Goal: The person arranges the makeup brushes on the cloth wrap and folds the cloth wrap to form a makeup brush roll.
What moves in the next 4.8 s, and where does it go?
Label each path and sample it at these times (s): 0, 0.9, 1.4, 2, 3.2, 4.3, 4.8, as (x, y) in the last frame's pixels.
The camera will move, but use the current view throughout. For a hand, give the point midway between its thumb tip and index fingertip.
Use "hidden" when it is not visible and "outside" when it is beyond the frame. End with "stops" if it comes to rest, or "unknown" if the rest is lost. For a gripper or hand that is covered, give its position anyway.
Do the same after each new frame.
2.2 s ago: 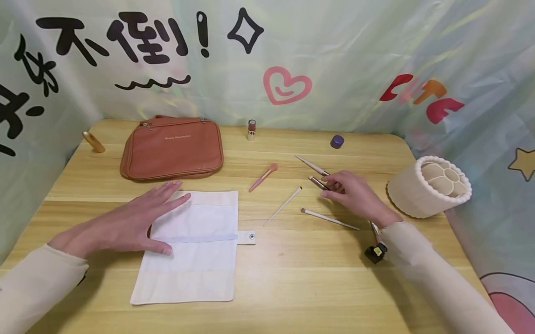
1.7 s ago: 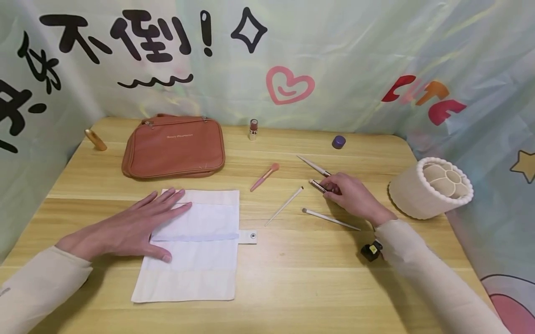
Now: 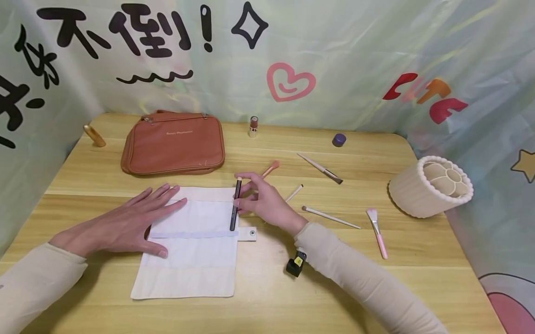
black makeup brush: (236, 204) (228, 248) stops
thin white liner brush: (292, 196) (292, 196) (292, 196) (292, 196) (288, 198) (249, 183) (231, 191)
right hand: (238, 189) (231, 229) (226, 241) (234, 229) (305, 192) (275, 176) (249, 171)

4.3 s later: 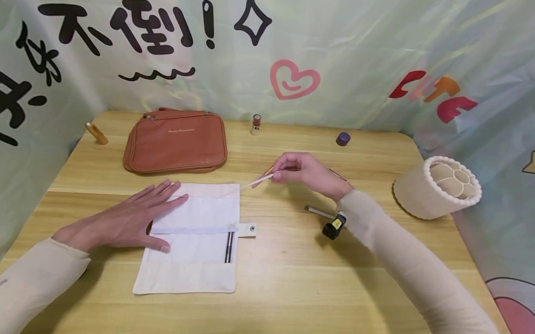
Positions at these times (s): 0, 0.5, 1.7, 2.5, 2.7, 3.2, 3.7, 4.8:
thin white liner brush: (251, 184) (233, 191) (220, 223) (222, 237) stops
pink and rose-gold brush: (265, 174) (265, 174) (265, 174) (265, 174) (265, 174) (265, 174) (267, 173) (248, 165)
right hand: (278, 175) (252, 170) (222, 202) (224, 219) (227, 221) (253, 179) (283, 164) (268, 162)

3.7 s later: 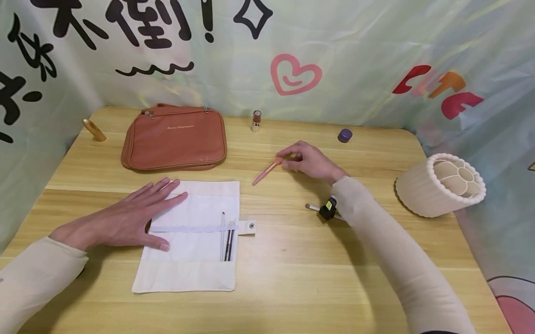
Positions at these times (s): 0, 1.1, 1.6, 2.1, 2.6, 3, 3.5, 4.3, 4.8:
white cloth brush wrap: (194, 235) (194, 235) (194, 235) (194, 235) (194, 235) (194, 235) (194, 235) (195, 234) (217, 233)
pink and rose-gold brush: (267, 171) (250, 162) (226, 201) (219, 214) (215, 234) (215, 240) (303, 228) stops
white eyeshadow brush with gray tip: (315, 208) (315, 208) (315, 208) (315, 208) (315, 208) (315, 208) (315, 208) (335, 215) (317, 192)
right hand: (283, 162) (268, 159) (233, 184) (221, 198) (215, 215) (213, 226) (228, 209) (324, 211) (322, 195)

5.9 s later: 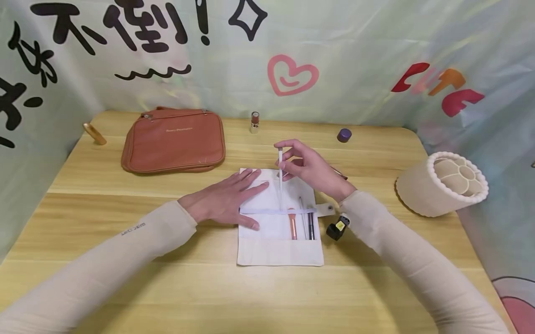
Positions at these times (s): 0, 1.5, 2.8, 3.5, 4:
white eyeshadow brush with gray tip: (281, 178) (282, 217) stops
flat brush with dark bristles and pale handle: (337, 173) (337, 173) (314, 150) (297, 180) (281, 187)
right hand: (282, 155) (287, 194) (325, 155) (307, 163) (285, 166)

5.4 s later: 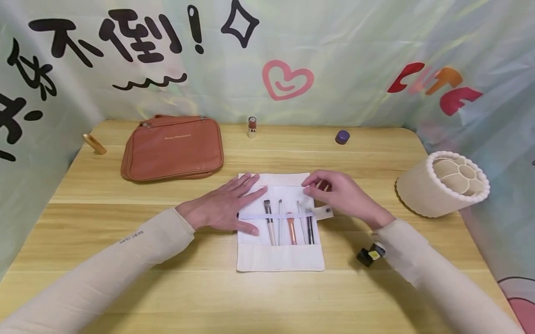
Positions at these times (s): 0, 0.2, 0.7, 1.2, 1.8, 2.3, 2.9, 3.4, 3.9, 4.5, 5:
pink silicone mask brush: (387, 244) (387, 244) (385, 236) (383, 233) (350, 204) (276, 192) (251, 200) (249, 226) stops
right hand: (308, 191) (331, 197) (382, 219) (382, 227) (351, 193) (284, 175) (259, 188) (253, 212) (252, 213) (257, 207) (275, 210)

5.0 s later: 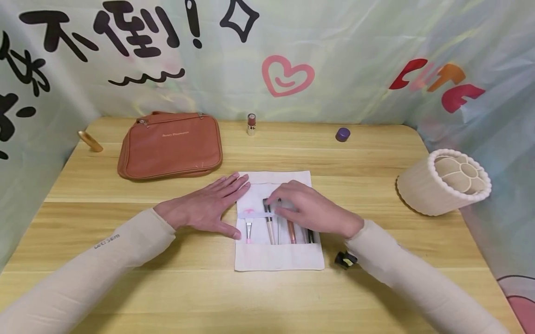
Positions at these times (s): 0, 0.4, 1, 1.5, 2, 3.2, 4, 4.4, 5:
white cloth brush wrap: (278, 220) (279, 220) (287, 212) (286, 210) (289, 204) (282, 197) (284, 195) (283, 191) (285, 191)
left hand: (249, 210) (250, 211) (247, 218) (262, 204) (267, 205) (256, 224) (244, 207) (246, 194) (249, 186)
right hand: (275, 209) (301, 225) (321, 200) (317, 220) (314, 218) (324, 222) (331, 202) (326, 197) (325, 197)

